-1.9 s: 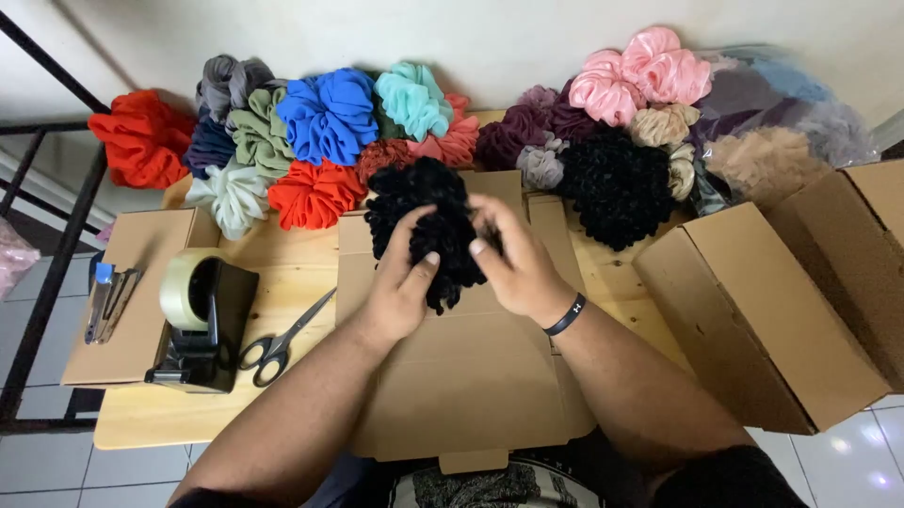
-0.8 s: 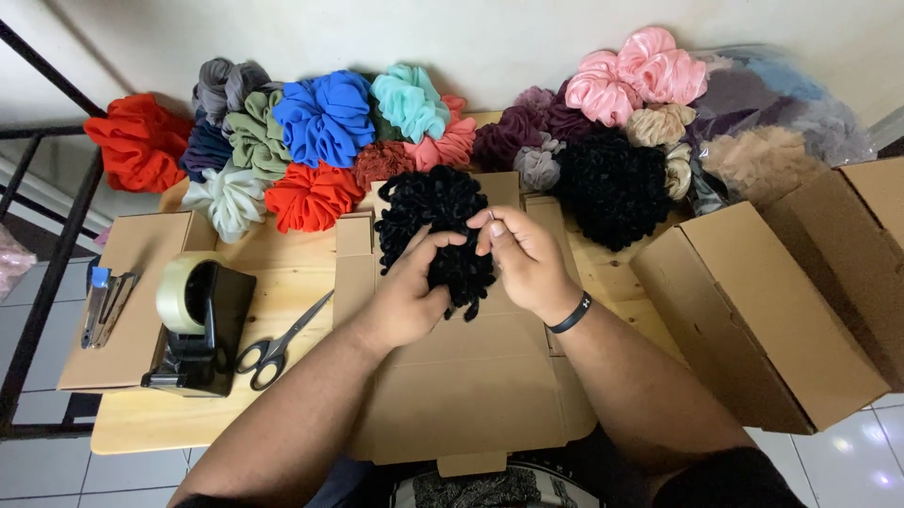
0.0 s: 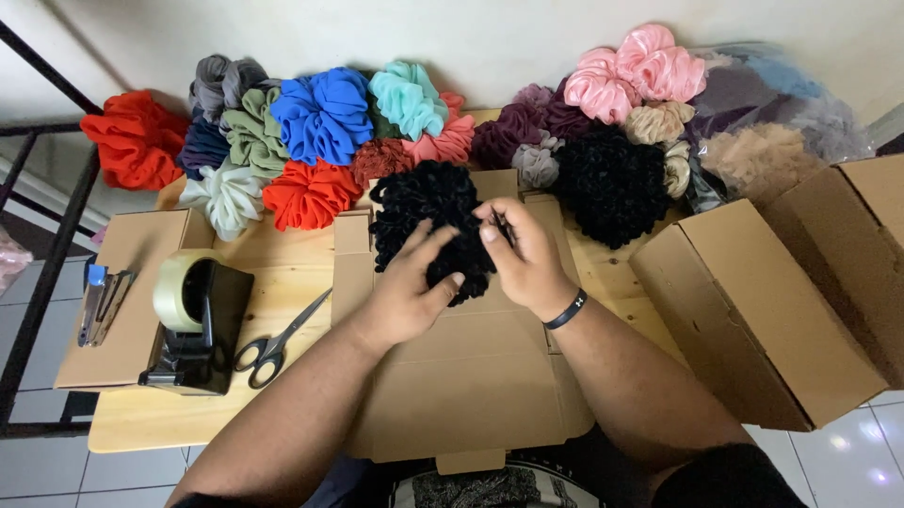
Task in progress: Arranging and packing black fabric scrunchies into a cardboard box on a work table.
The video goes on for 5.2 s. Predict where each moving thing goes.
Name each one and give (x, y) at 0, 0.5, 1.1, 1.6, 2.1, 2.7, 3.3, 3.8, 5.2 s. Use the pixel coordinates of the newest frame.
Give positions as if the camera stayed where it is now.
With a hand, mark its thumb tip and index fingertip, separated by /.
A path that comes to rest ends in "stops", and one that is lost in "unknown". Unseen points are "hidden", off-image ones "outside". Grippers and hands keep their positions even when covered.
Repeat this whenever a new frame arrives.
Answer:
small dark thread snips: (503, 227) (483, 238) (481, 243) (480, 248) (494, 231) (482, 234) (490, 230) (496, 236) (478, 251)
left hand: (459, 276)/(456, 227) (445, 277)/(440, 213) (448, 267)/(448, 218) (441, 263)/(442, 209) (477, 295)/(480, 234) (446, 254)/(446, 208) (453, 279)/(452, 249) (441, 260)/(443, 210) (441, 261)/(436, 228)
right hand: (486, 222)/(479, 212) (461, 257)/(469, 216) (473, 242)/(461, 245) (457, 254)/(462, 227) (472, 231)/(473, 212) (482, 233)/(463, 223) (481, 231)/(478, 220) (484, 228)/(469, 220) (463, 246)/(453, 237)

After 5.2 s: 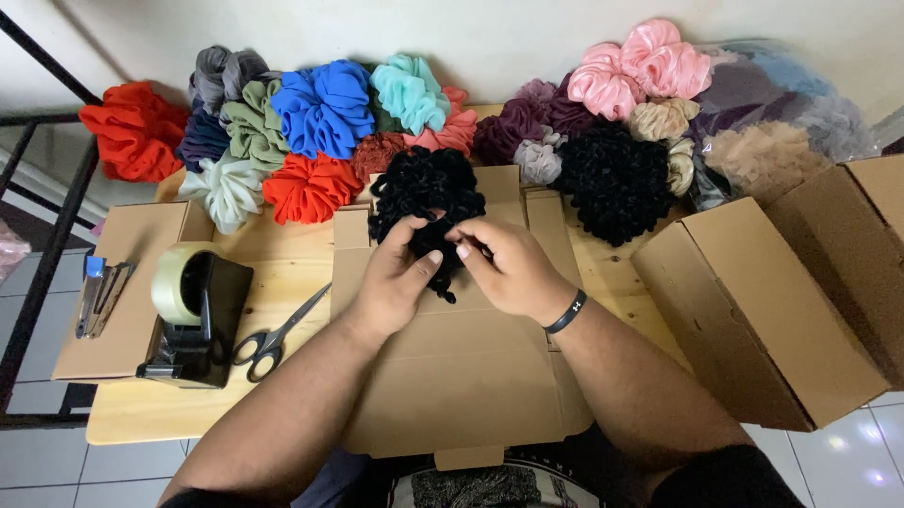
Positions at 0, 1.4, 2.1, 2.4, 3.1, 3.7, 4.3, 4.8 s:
small dark thread snips: (476, 244) (482, 244) (495, 225) (485, 243) (481, 239) stops
left hand: (438, 254)/(434, 221) (440, 256)/(442, 193) (431, 242)/(438, 212) (439, 253)/(439, 203) (441, 257)/(440, 216) stops
right hand: (460, 239)/(451, 230) (459, 249)/(461, 221) (484, 223)/(469, 202) (469, 240)/(455, 223) (465, 232)/(452, 222) (459, 240)/(450, 227) stops

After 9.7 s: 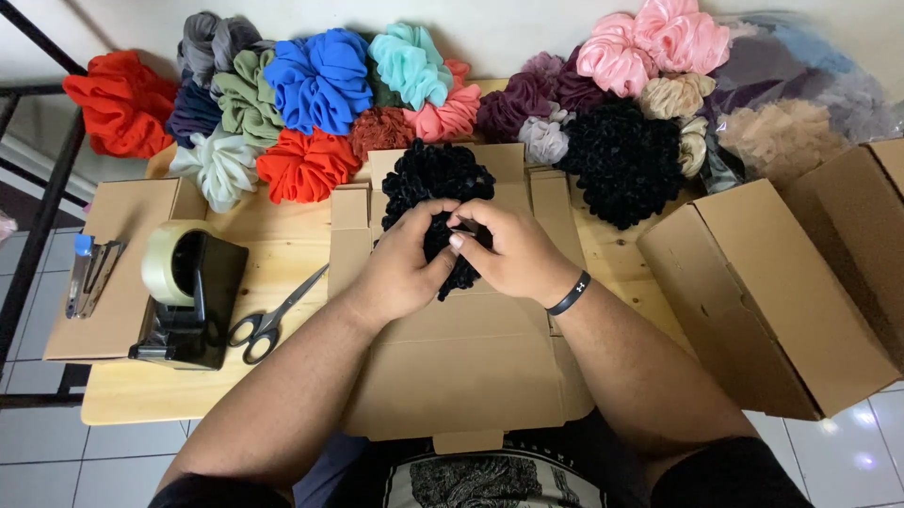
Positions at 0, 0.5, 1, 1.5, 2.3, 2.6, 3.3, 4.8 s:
small dark thread snips: (470, 230) (479, 227) (486, 219) (490, 218) (492, 214) (496, 213) (493, 214) (487, 224)
left hand: (457, 247)/(458, 199) (452, 247)/(448, 191) (444, 248)/(448, 191) (431, 249)/(445, 192) (455, 253)/(452, 220) (456, 248)/(449, 225) (449, 247)/(445, 194) (440, 224)/(443, 224)
right hand: (458, 233)/(452, 219) (460, 219)/(451, 214) (468, 213)/(460, 208) (465, 220)/(466, 196) (473, 213)/(469, 191) (488, 202)/(466, 198) (479, 207)/(464, 200) (465, 225)/(472, 205)

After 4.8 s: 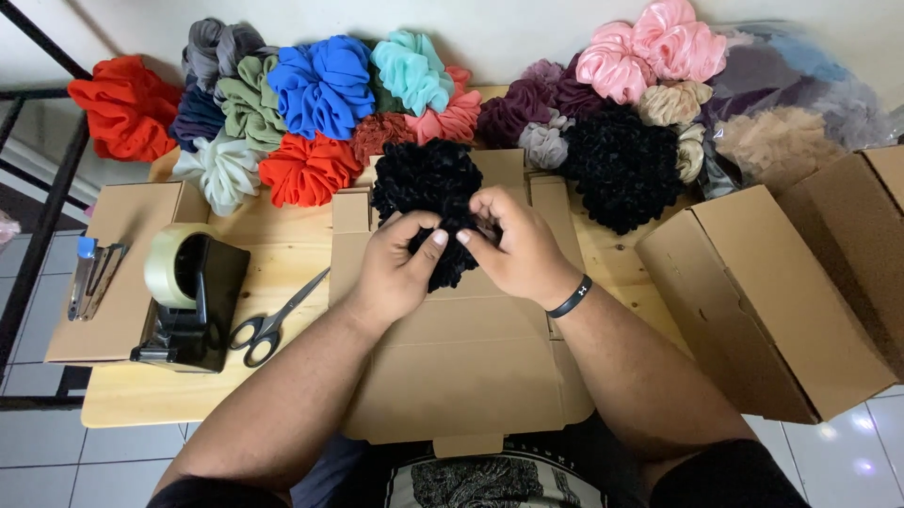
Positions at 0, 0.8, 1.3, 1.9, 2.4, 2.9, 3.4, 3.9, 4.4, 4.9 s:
small dark thread snips: (487, 229) (508, 210) (501, 213) (494, 217) (490, 224) (478, 237) (477, 255) (479, 237) (486, 227) (481, 228)
left hand: (440, 228)/(443, 228) (469, 264)/(475, 228) (453, 246)/(452, 218) (460, 253)/(448, 225) (455, 244)/(454, 196) (444, 237)/(433, 210) (428, 225)/(422, 201) (442, 230)/(440, 222) (439, 234)/(435, 211) (440, 235)/(436, 213)
right hand: (465, 229)/(472, 209) (492, 201)/(485, 190) (485, 207)/(469, 218) (475, 219)/(479, 199) (475, 220)/(461, 202) (455, 247)/(456, 210) (457, 259)/(456, 251) (461, 241)/(455, 218) (469, 226)/(460, 214) (466, 228)/(461, 223)

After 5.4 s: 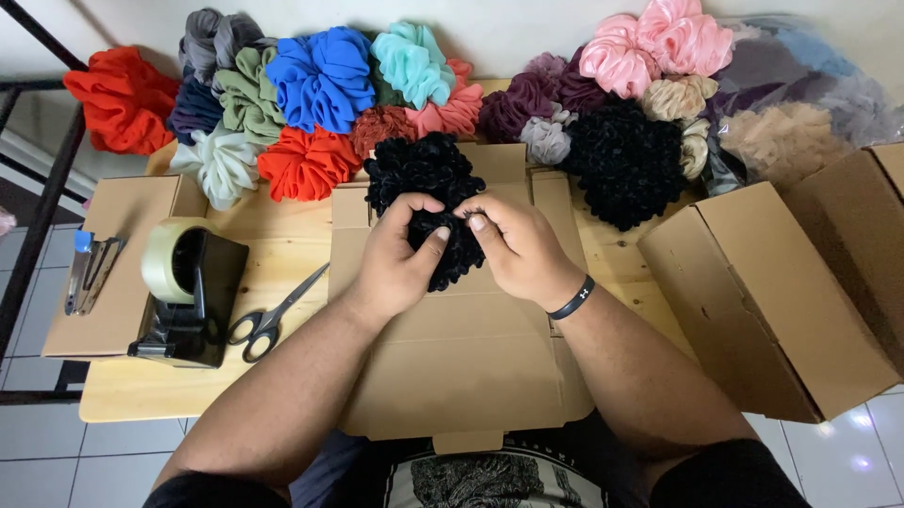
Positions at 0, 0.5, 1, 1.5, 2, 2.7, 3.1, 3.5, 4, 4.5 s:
right hand: (475, 211)/(458, 208) (470, 220)/(459, 203) (463, 227)/(458, 205) stops

